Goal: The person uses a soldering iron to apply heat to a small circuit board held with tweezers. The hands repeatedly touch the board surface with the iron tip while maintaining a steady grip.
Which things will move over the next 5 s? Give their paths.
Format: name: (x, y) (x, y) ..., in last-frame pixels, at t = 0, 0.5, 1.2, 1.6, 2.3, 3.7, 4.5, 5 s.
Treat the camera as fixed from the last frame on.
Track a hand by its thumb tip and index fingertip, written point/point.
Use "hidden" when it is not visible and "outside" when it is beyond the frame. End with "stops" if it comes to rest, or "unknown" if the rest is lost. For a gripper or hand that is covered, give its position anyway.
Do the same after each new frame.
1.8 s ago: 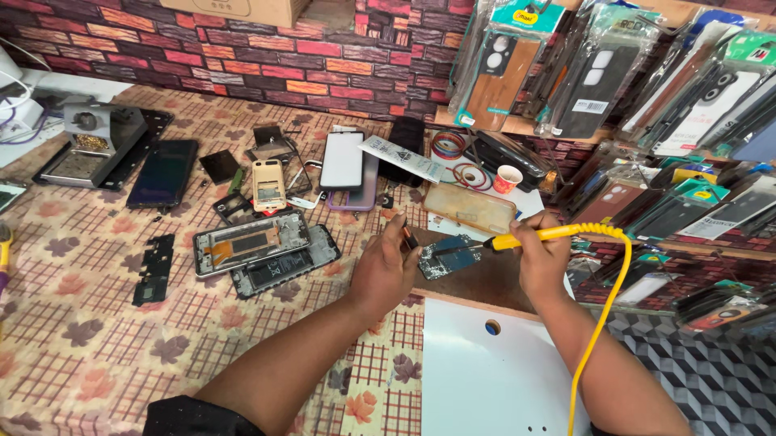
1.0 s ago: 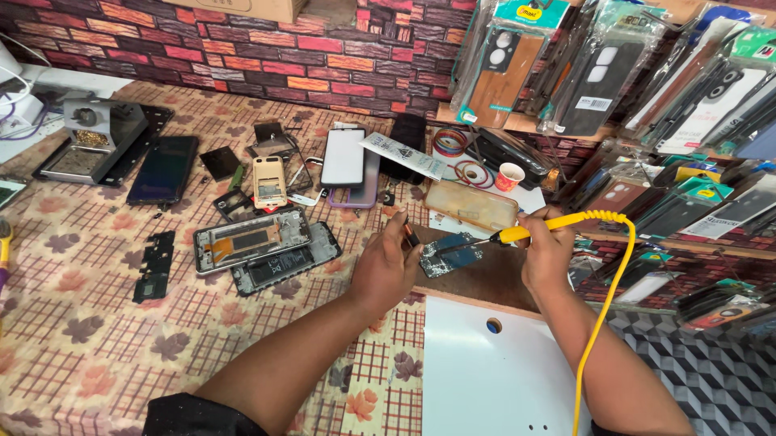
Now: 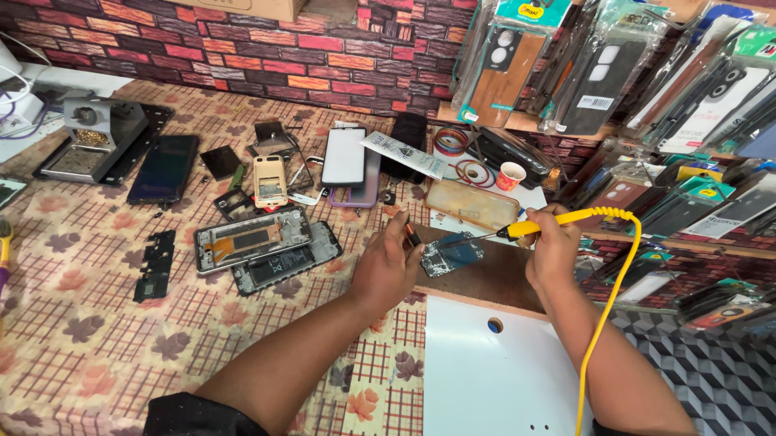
yellow soldering iron: (521, 229) (518, 231) (506, 248) (520, 230) (524, 230) (516, 234) (511, 263) (520, 247)
black and orange tweezers tool: (412, 235) (413, 235) (411, 233) (411, 234) (389, 221) (418, 242) (399, 226) (391, 224)
small blue circuit board: (451, 254) (451, 254) (451, 254) (451, 254) (451, 254) (454, 251) (433, 267) (431, 265)
left hand: (422, 249)/(401, 210) (422, 248)/(401, 210) (420, 248)/(397, 209) (420, 247)/(398, 211) (401, 232)/(375, 198) (427, 257)/(412, 224) (410, 239)/(388, 207) (402, 236)/(378, 200)
right hand: (535, 213)/(536, 222) (530, 214)/(533, 225) (514, 231)/(523, 243) (532, 213)/(535, 223) (539, 212)/(541, 220) (523, 219)/(530, 235) (515, 245)/(526, 258) (530, 230)/(533, 241)

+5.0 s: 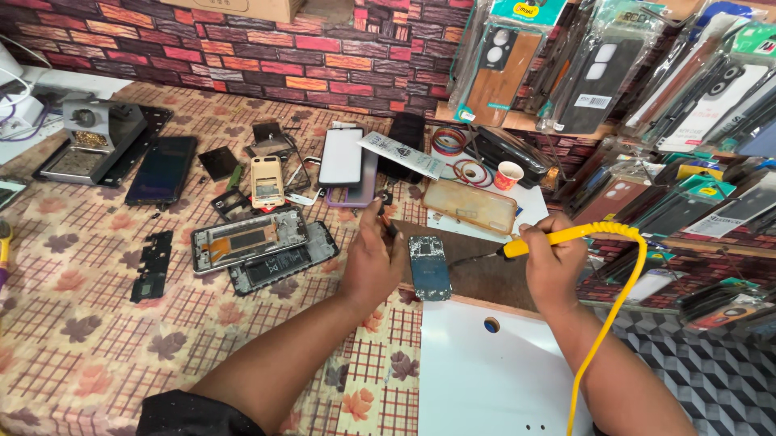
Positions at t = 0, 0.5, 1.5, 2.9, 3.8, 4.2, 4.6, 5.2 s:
yellow soldering iron: (518, 247) (515, 244) (501, 248) (498, 233) (491, 236) (490, 237) (485, 245) (498, 230)
right hand: (528, 231)/(531, 242) (529, 228)/(533, 240) (509, 231)/(517, 245) (511, 218)/(508, 226) (500, 223)/(499, 230) (499, 224)/(498, 230) (489, 234)/(493, 241) (510, 217)/(506, 225)

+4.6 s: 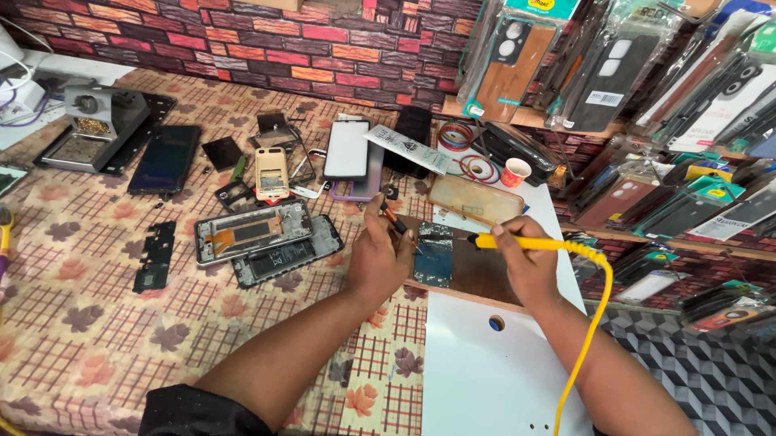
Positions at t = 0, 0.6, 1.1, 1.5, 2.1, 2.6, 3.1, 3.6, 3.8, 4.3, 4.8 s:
yellow soldering iron: (491, 241) (505, 227) (499, 228) (496, 230) (502, 225) (497, 227) (487, 239) (498, 229) (499, 227) (497, 230) (483, 246)
right hand: (496, 231)/(499, 237) (517, 214)/(513, 221) (511, 215)/(507, 222) (505, 218)/(503, 225) (515, 213)/(512, 221) (508, 214)/(505, 221) (490, 229)/(494, 238) (507, 218)/(507, 225) (510, 215)/(509, 223) (506, 217)/(507, 225) (483, 244)/(492, 247)

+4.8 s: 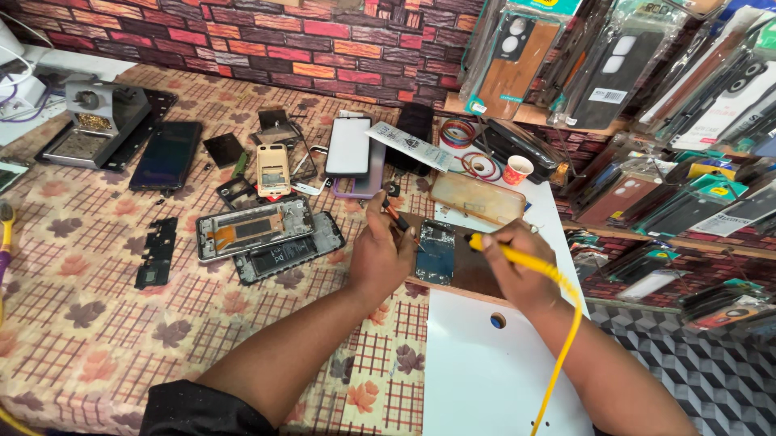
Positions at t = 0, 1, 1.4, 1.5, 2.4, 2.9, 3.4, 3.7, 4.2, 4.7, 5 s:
yellow soldering iron: (485, 245) (503, 222) (516, 217) (520, 217) (512, 220) (516, 222) (513, 223) (505, 229) (520, 221) stops
right hand: (485, 243)/(495, 246) (515, 208)/(512, 218) (530, 205)/(527, 214) (533, 205)/(530, 213) (526, 206)/(523, 217) (530, 210)/(528, 219) (526, 210)/(523, 219) (517, 221)/(515, 227) (532, 208)/(530, 218) stops

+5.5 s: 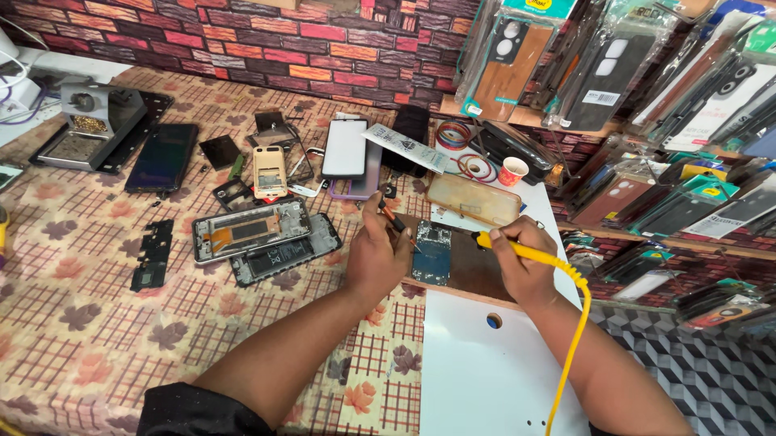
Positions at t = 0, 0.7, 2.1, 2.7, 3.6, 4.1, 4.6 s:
yellow soldering iron: (492, 242) (516, 221) (519, 222) (515, 224) (520, 221) (519, 223) (513, 228)
right hand: (496, 235)/(504, 242) (529, 209)/(527, 219) (533, 209)/(533, 218) (527, 213)/(525, 221) (535, 208)/(535, 216) (531, 211)/(531, 219) (527, 218)/(524, 224)

